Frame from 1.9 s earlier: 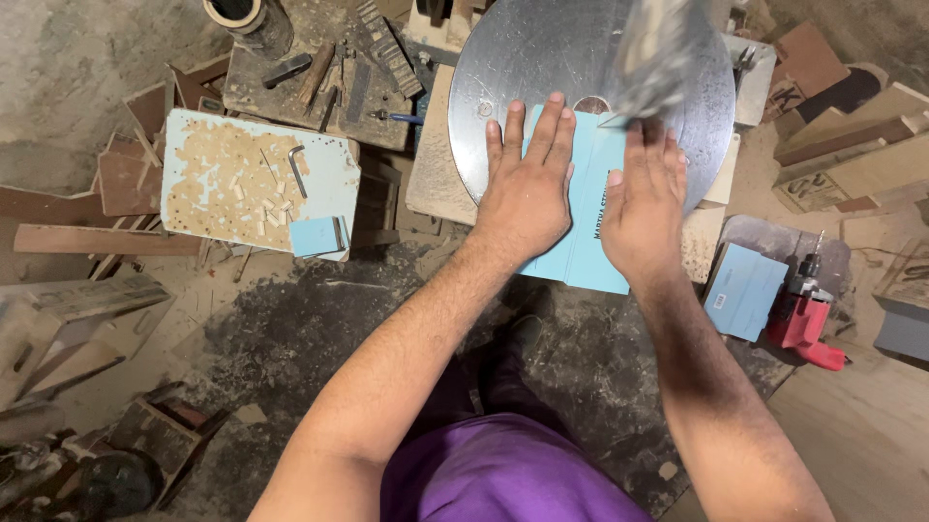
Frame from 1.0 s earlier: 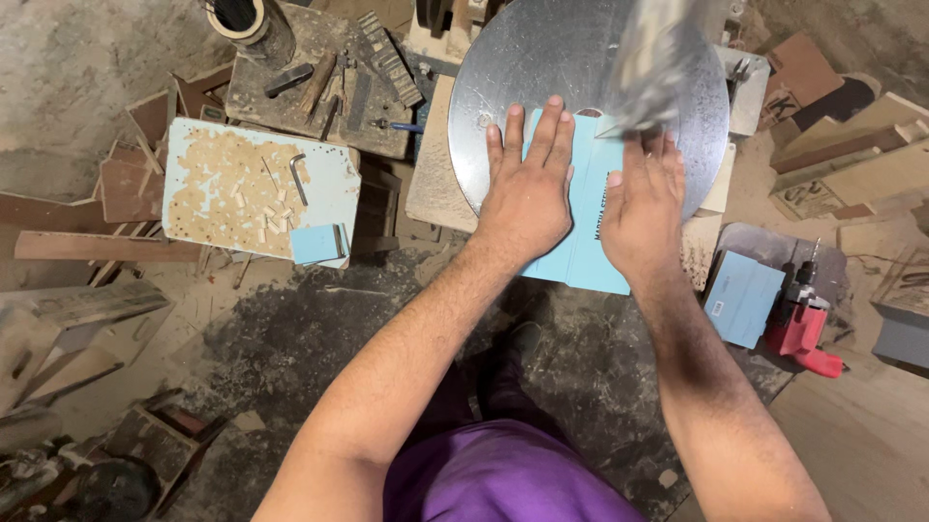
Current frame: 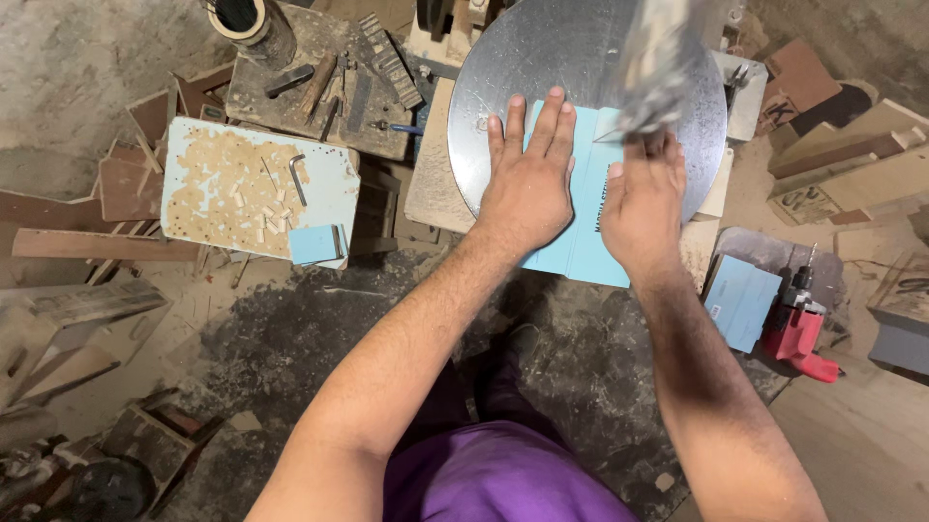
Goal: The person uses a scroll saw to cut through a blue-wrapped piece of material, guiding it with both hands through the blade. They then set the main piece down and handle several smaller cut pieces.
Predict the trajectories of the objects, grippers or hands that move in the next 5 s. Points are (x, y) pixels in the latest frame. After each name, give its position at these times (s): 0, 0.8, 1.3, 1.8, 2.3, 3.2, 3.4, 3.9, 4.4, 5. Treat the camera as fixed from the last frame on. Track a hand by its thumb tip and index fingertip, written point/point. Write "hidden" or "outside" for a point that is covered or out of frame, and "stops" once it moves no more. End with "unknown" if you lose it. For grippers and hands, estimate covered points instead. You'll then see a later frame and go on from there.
blue-wrapped block with black lettering: (591, 194) (592, 187) (591, 183) (591, 178) (592, 175) (595, 165) (595, 163) (598, 160) (599, 156) (599, 149)
left hand: (565, 163)/(564, 107) (567, 156)/(565, 98) (566, 149)/(568, 93) (566, 146)/(569, 89) (568, 143)/(570, 87) (571, 132)/(570, 73) (570, 129)/(571, 69) (572, 125)/(573, 68) (576, 122)/(579, 64) (573, 115)/(576, 56)
right hand: (616, 167)/(633, 119) (616, 160)/(629, 121) (615, 158)/(627, 121) (615, 157)/(629, 118) (618, 153)/(635, 114) (621, 144)/(641, 104) (621, 141)/(642, 101) (628, 139)/(650, 86) (632, 138)/(638, 109) (630, 129)/(657, 94)

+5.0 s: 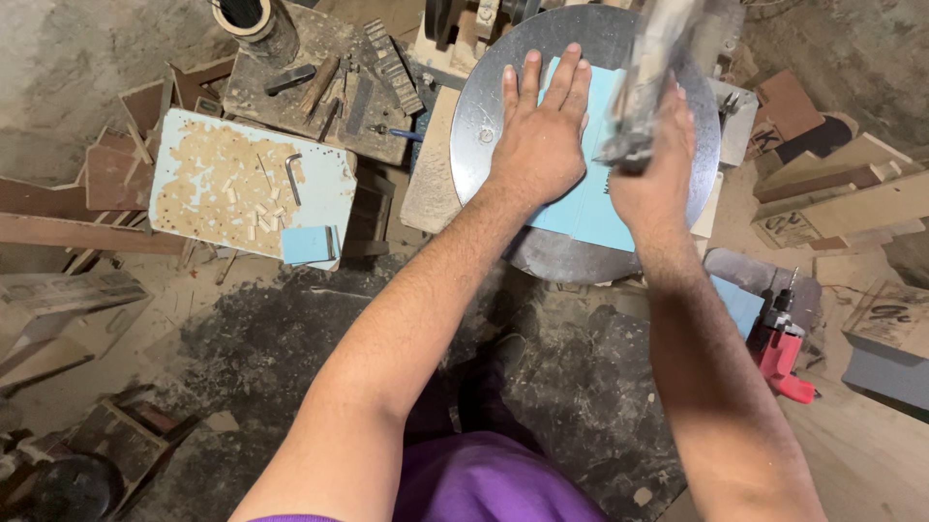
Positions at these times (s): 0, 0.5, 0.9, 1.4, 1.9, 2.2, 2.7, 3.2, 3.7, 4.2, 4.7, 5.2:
blue-wrapped block with black lettering: (598, 154) (597, 147) (598, 140) (603, 134) (607, 132) (603, 128) (603, 124) (606, 119) (609, 117) (609, 111) (610, 106) (614, 101)
left hand: (576, 120)/(580, 63) (578, 113)/(581, 56) (580, 106)/(582, 48) (568, 198)/(569, 121) (541, 216)/(573, 120) (543, 213)/(572, 117) (542, 208)/(573, 112) (544, 205)/(574, 106) (546, 203)/(576, 103) (544, 197)/(578, 99) (544, 190)/(581, 92) (548, 189)/(582, 88)
right hand: (628, 136)/(654, 105) (625, 128)/(665, 81) (626, 130)/(664, 88) (629, 126)/(652, 81) (596, 234)/(626, 150) (600, 231)/(632, 139) (597, 225)/(629, 137) (598, 221)/(630, 136) (602, 217)/(619, 148) (598, 214)/(627, 140) (596, 209)/(615, 141) (598, 204)/(633, 126)

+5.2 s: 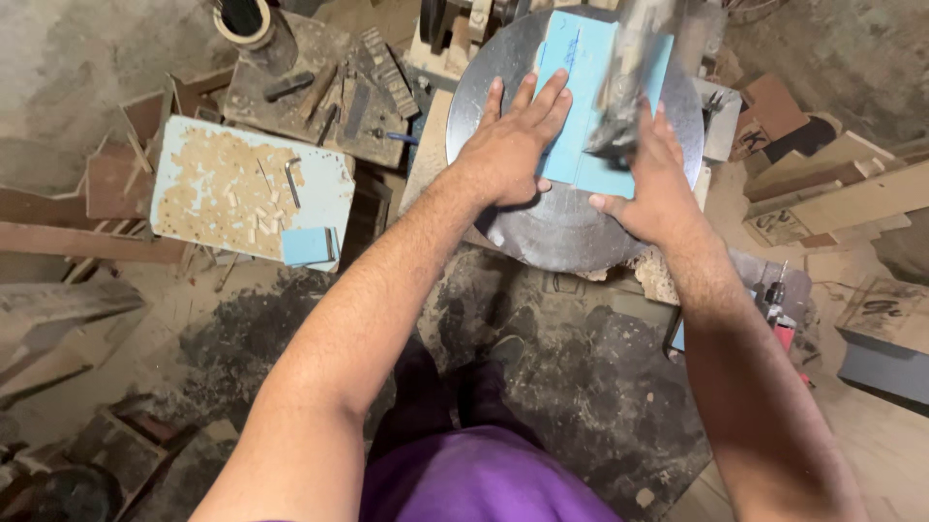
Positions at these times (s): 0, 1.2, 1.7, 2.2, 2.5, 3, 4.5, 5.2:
blue-wrapped block with black lettering: (598, 103) (607, 96) (606, 95) (609, 92) (610, 90) (606, 85) (495, 422) (182, 340)
left hand: (539, 189)/(567, 91) (542, 180)/(570, 77) (547, 175)/(575, 73) (545, 173)/(576, 71) (546, 172)/(576, 69) (546, 167)/(573, 64) (479, 352)/(459, 288) (247, 320)/(235, 299)
right hand: (588, 203)/(618, 128) (593, 194)/(629, 114) (595, 190)/(631, 101) (592, 189)/(627, 115) (602, 188)/(623, 130) (596, 183)/(645, 86) (526, 333)/(548, 281) (500, 382)/(502, 351)

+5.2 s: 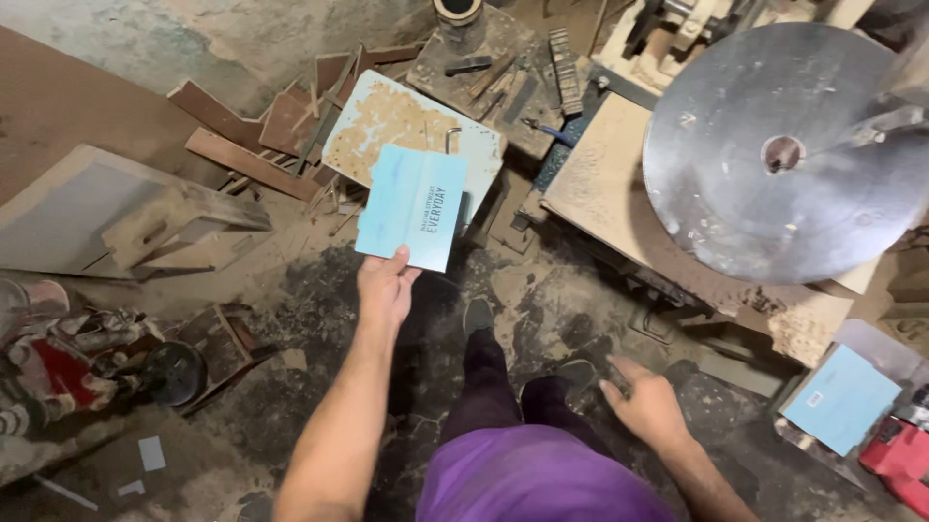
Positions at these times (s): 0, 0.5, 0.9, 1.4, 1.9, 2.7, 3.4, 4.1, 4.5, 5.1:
blue-wrapped block with black lettering: (412, 207) (440, 208) (428, 209) (474, 187) stops
blue-wrapped block with barcode label: (840, 399) (840, 399) (840, 399) (840, 399) (752, 193) (797, 245) (831, 235) (887, 204) (891, 185) (895, 169)
left hand: (405, 245)/(400, 227) (442, 242)/(435, 229) (419, 254)/(429, 257) (385, 409)/(359, 396) (364, 405)/(344, 396) (655, 315)/(644, 262) (642, 225)/(639, 259) (678, 273)/(688, 176) (649, 289)/(731, 168) (657, 270)/(738, 155)
right hand: (604, 382)/(613, 354) (664, 454)/(674, 451) (689, 421)/(700, 413) (676, 289)/(712, 287) (664, 256)/(756, 229) (633, 357)/(712, 314) (750, 238)/(781, 181) (697, 316)/(781, 206) (705, 302)/(787, 191) (714, 294)/(794, 181)

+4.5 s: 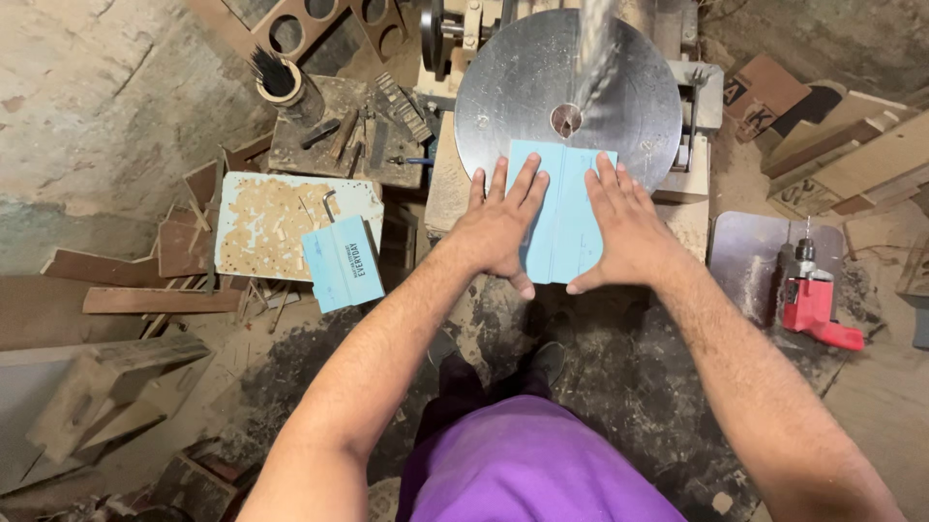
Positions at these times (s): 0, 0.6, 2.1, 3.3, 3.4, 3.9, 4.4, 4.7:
blue-wrapped block with barcode label: (562, 213) (560, 199) (554, 186) stops
left hand: (521, 302)/(540, 171) (522, 281)/(541, 158) (525, 278)/(545, 152) (524, 272)/(546, 148) (524, 271)/(546, 149) (524, 271)/(546, 148) (532, 270)/(548, 148) (532, 268)/(548, 146)
right hand: (574, 291)/(595, 172) (578, 281)/(597, 160) (582, 277)/(600, 154) (584, 274)/(601, 150) (584, 274)/(602, 150) (585, 273)/(604, 149) stops

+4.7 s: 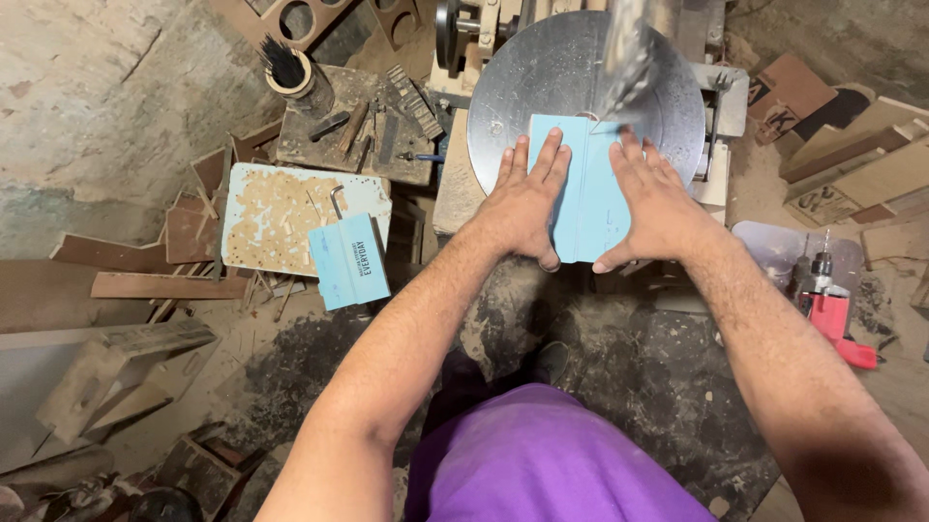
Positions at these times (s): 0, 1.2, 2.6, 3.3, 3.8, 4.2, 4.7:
blue-wrapped block with barcode label: (582, 188) (582, 183) (583, 174) (582, 170) (582, 165) stops
left hand: (543, 268)/(563, 145) (541, 263)/(564, 139) (538, 250)/(565, 128) (540, 249)/(566, 124) (542, 248)/(565, 120) (541, 246)/(565, 117) (541, 243)/(566, 112)
right hand: (604, 272)/(621, 147) (600, 266)/(621, 140) (596, 258)/(620, 130) (599, 254)/(618, 131) (599, 251)/(614, 128) (600, 249)/(615, 136) (601, 246)/(620, 124)

